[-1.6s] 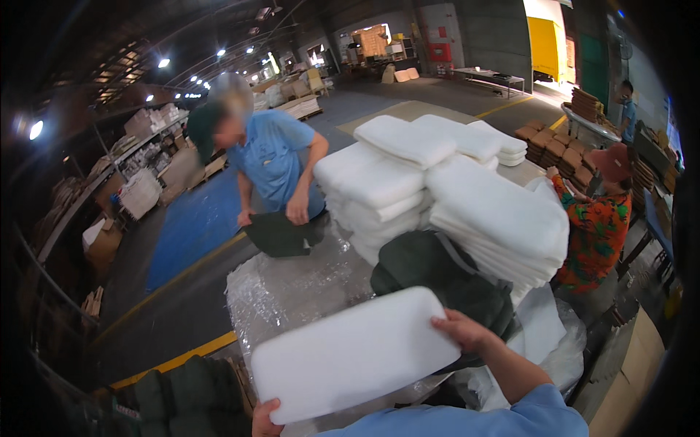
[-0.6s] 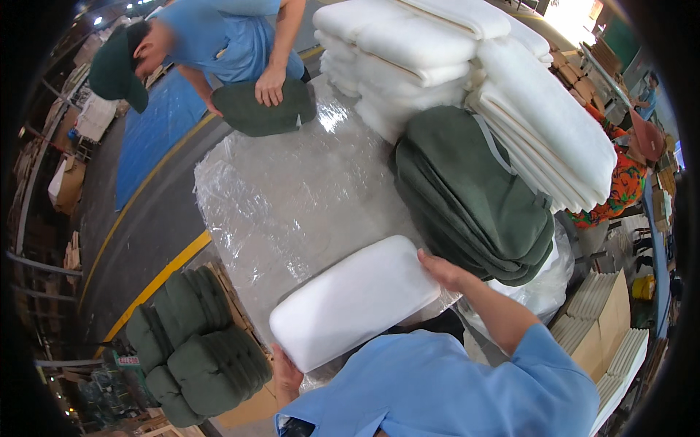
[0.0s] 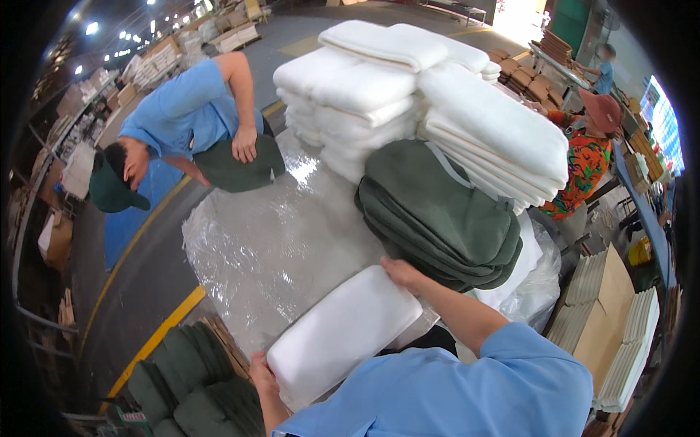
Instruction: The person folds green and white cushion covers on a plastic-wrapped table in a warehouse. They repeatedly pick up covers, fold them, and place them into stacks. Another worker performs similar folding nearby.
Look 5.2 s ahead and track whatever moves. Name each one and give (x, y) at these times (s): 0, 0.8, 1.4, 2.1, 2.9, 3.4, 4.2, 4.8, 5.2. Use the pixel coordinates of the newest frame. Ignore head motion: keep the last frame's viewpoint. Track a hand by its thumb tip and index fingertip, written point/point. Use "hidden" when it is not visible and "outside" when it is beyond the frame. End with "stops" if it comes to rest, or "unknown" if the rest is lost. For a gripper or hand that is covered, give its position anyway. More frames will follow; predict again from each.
white padded cushion insert: (343, 334) (354, 333) (367, 346) (360, 350) (348, 354) (339, 339) (343, 370) (337, 368) (343, 367)
left hand: (251, 349)/(265, 349) (295, 364)/(280, 354) (362, 366)/(353, 344) (370, 366)/(361, 347) (375, 350)/(365, 338) (369, 336)/(358, 322) (367, 379)/(361, 362) (362, 373)/(357, 355) (374, 370)/(369, 355)
right hand: (380, 258)/(379, 271) (414, 281)/(402, 292) (406, 306)/(393, 307) (408, 219)/(412, 207) (417, 203)/(419, 197) (417, 201)/(420, 192) (415, 212)/(417, 202) (414, 206)/(414, 196) (420, 206)/(420, 191)

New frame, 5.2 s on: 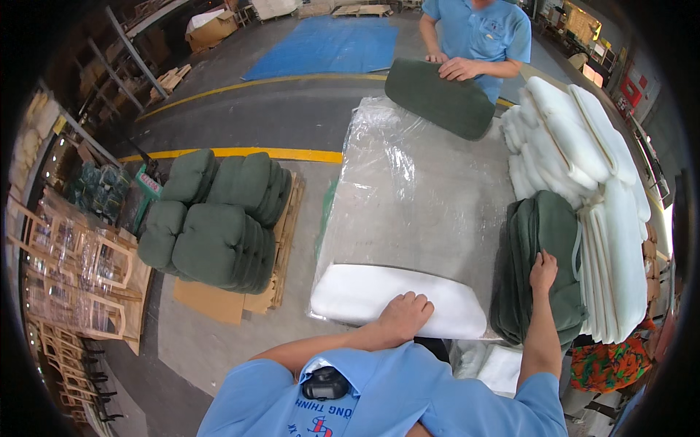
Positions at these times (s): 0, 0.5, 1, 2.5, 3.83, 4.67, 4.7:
white padded cushion insert: (398, 297) (395, 283) (392, 289) (385, 277) (376, 250) (434, 259) (437, 257)
left hand: (415, 322)/(426, 307) (417, 322)/(423, 297) (326, 267)/(322, 270) (310, 194)/(313, 196) (374, 276)/(378, 245) (379, 266)/(389, 232) (384, 267)/(396, 231)
right hand: (539, 252)/(545, 244) (436, 328)/(431, 293) (429, 328)/(425, 301) (448, 293)/(444, 271) (439, 284)/(432, 260) (500, 262)/(471, 264) (499, 262)/(471, 266)

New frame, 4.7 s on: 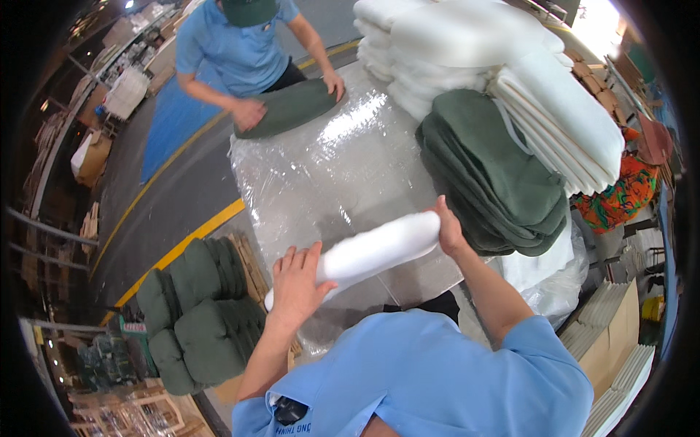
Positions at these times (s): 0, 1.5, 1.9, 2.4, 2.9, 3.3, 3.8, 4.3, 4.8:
white padded cushion insert: (357, 255) (382, 266) (386, 268) (379, 265) (375, 281) (389, 281) (368, 295) stops
green cushion cover: (499, 160) (499, 160) (499, 160) (496, 160) (494, 159) (502, 158) (395, 217) (333, 200) (377, 235)
left hand: (330, 282)/(315, 246) (350, 291)/(339, 265) (356, 294)/(343, 270) (342, 285)/(336, 270) (338, 302)/(340, 288) (352, 314)/(355, 293) (332, 230)/(323, 212) (277, 229)/(280, 220) (335, 272)/(358, 255)
right hand: (441, 194)/(419, 213) (462, 157)/(464, 151) (461, 157)/(462, 152) (462, 155)/(461, 152) (456, 153)/(458, 146) (454, 138)/(453, 137) (390, 237)/(379, 227) (400, 189)/(396, 184) (392, 193)/(389, 192)

